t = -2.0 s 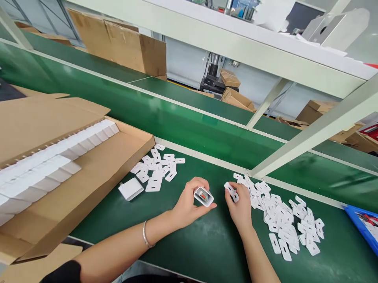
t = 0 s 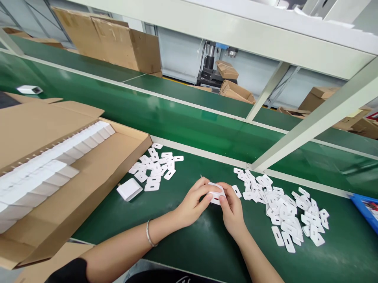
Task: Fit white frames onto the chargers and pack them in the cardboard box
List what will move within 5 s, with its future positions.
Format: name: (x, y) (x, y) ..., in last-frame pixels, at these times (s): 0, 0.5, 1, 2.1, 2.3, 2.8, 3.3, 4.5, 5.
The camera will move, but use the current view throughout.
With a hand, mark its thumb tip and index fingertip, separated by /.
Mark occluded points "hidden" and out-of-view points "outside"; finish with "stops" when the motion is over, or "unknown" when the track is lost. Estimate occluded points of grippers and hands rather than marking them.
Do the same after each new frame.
white charger: (216, 193) (225, 197) (224, 199) (224, 199) (223, 199) (218, 193) (186, 174) (81, 164) (81, 164)
left hand: (213, 193)/(223, 192) (212, 195)/(220, 193) (213, 198)/(219, 199) (213, 197)/(220, 199) (215, 197)/(223, 191) (212, 182)/(219, 169) (187, 164)/(187, 154) (127, 168)/(124, 168) (122, 177)/(130, 171)
right hand: (220, 194)/(216, 186) (212, 201)/(216, 194) (214, 200)/(215, 197) (217, 197)/(216, 197) (222, 193)/(216, 192) (217, 193)/(222, 179) (225, 186)/(232, 172) (225, 186)/(227, 180) (224, 186)/(225, 180)

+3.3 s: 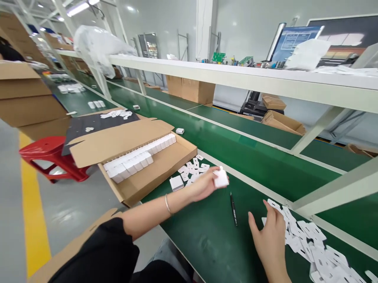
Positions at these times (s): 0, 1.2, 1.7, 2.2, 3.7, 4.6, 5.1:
white charger: (221, 179) (159, 159) stops
white charger: (180, 130) (180, 130) (180, 130) (180, 130) (240, 210) (246, 218) (248, 218)
white slotted frame: hidden hidden hidden hidden (261, 213) (244, 219) (243, 218)
left hand: (220, 176)/(221, 168) (176, 169)/(174, 168) (172, 174)/(177, 171) (215, 163)/(214, 153) (236, 201)/(238, 201) (237, 208)/(242, 216) (240, 212)/(244, 215)
right hand: (251, 211)/(261, 200) (252, 214)/(255, 208) (250, 213)/(253, 209) (262, 218)/(262, 211) (262, 215)/(260, 202) (242, 223)/(240, 219) (243, 222)/(240, 219)

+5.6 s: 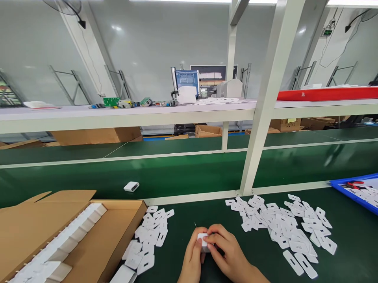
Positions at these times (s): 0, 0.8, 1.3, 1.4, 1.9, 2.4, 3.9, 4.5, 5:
white slotted frame: (203, 239) (208, 247) (209, 244) (210, 246) (209, 246) (209, 246) (212, 253) (212, 250) hidden
left hand: (201, 234)/(209, 234) (202, 241)/(207, 236) (206, 235)/(214, 233) (206, 236)/(213, 235) (206, 236)/(214, 238) (203, 234)/(213, 231) (208, 251)/(212, 236) (209, 249)/(209, 237) (196, 226)/(208, 218)
right hand: (210, 244)/(203, 244) (209, 236)/(203, 239) (210, 233)/(207, 236) (212, 231)/(207, 236) (209, 234)/(208, 241) (205, 242)/(208, 236) (220, 246)/(209, 231) (208, 251)/(204, 232) (208, 245)/(206, 224)

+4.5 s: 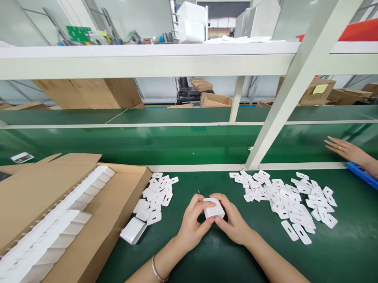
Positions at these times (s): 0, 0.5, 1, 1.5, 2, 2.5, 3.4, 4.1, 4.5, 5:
white charger: (213, 208) (209, 204) (128, 186) (86, 198) (89, 194) (88, 197) (87, 203) stops
white charger: (22, 157) (22, 157) (22, 157) (22, 157) (22, 157) (22, 157) (22, 157) (22, 157) (22, 157) (127, 153)
white slotted frame: hidden hidden hidden hidden hidden hidden (234, 189) (217, 193) (217, 193) (217, 197)
left hand: (214, 216)/(214, 206) (201, 195)/(213, 188) (132, 184)/(133, 178) (92, 199)/(92, 194) (90, 198)/(97, 186) (106, 200)/(101, 184) (203, 192)/(202, 181) (211, 198)/(202, 180) (206, 190)/(203, 181) (172, 149)/(169, 142)
right hand: (213, 217)/(209, 200) (213, 211)/(211, 193) (226, 187)/(234, 172) (225, 192)/(227, 181) (224, 192)/(224, 184) (228, 193)/(230, 185) (231, 190)/(230, 184) (214, 195)/(213, 189) (214, 194)/(213, 189) (214, 196)/(216, 194)

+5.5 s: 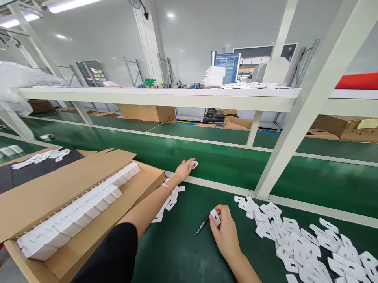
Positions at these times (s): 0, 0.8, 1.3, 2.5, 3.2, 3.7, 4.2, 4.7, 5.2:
white charger: (194, 164) (187, 187) (172, 193) (171, 203) (174, 204) (174, 204) (176, 203) (171, 198) (168, 202)
white slotted frame: (216, 217) (228, 211) hidden (213, 203) (213, 203) (213, 203) (213, 203) (218, 204) (215, 206)
black tweezers: (203, 225) (203, 225) (203, 225) (218, 226) (216, 228) (217, 224) (221, 224) (202, 209) (202, 209)
left hand: (194, 163)/(195, 159) (186, 182)/(200, 182) (198, 205)/(196, 198) (205, 239)/(198, 221) (205, 238)/(197, 221) (205, 237)/(197, 219) (204, 234)/(199, 219) (200, 217)/(195, 211) (199, 219)/(199, 216)
right hand: (213, 214)/(214, 212) (223, 206)/(225, 207) (214, 217)/(206, 210) (213, 228)/(206, 221) (210, 230)/(203, 222) (214, 227)/(206, 223) (218, 225)/(212, 222) (221, 216)/(215, 206) (218, 214)/(219, 208)

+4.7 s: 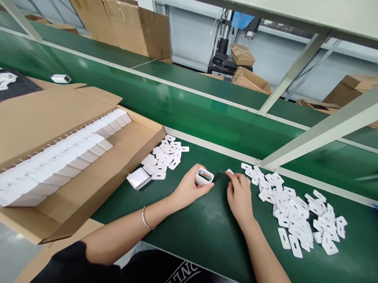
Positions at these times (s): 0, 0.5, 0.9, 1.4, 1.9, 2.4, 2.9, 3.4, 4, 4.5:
white charger: (204, 177) (209, 184) (209, 184) (213, 190) (215, 188) (217, 190) (218, 190) (216, 189) (215, 181) (127, 124)
white slotted frame: (230, 172) (229, 175) (214, 186) (212, 194) (215, 197) (216, 194) (216, 197) (216, 199) hidden hidden
left hand: (213, 184)/(206, 176) (214, 187)/(212, 183) (209, 184)/(213, 182) (210, 193)/(218, 184) (214, 191)/(222, 188) (213, 187)/(223, 187) (210, 189)/(225, 182) (216, 194)/(225, 190) (213, 175)/(220, 165) (134, 129)/(131, 122)
right hand: (231, 182)/(225, 173) (231, 182)/(231, 177) (218, 191)/(216, 184) (219, 189)/(214, 183) (219, 191)/(218, 181) (219, 189)/(218, 184) (215, 194)/(221, 181) (216, 193)/(219, 183) (222, 187)/(223, 172) (246, 186)/(239, 176)

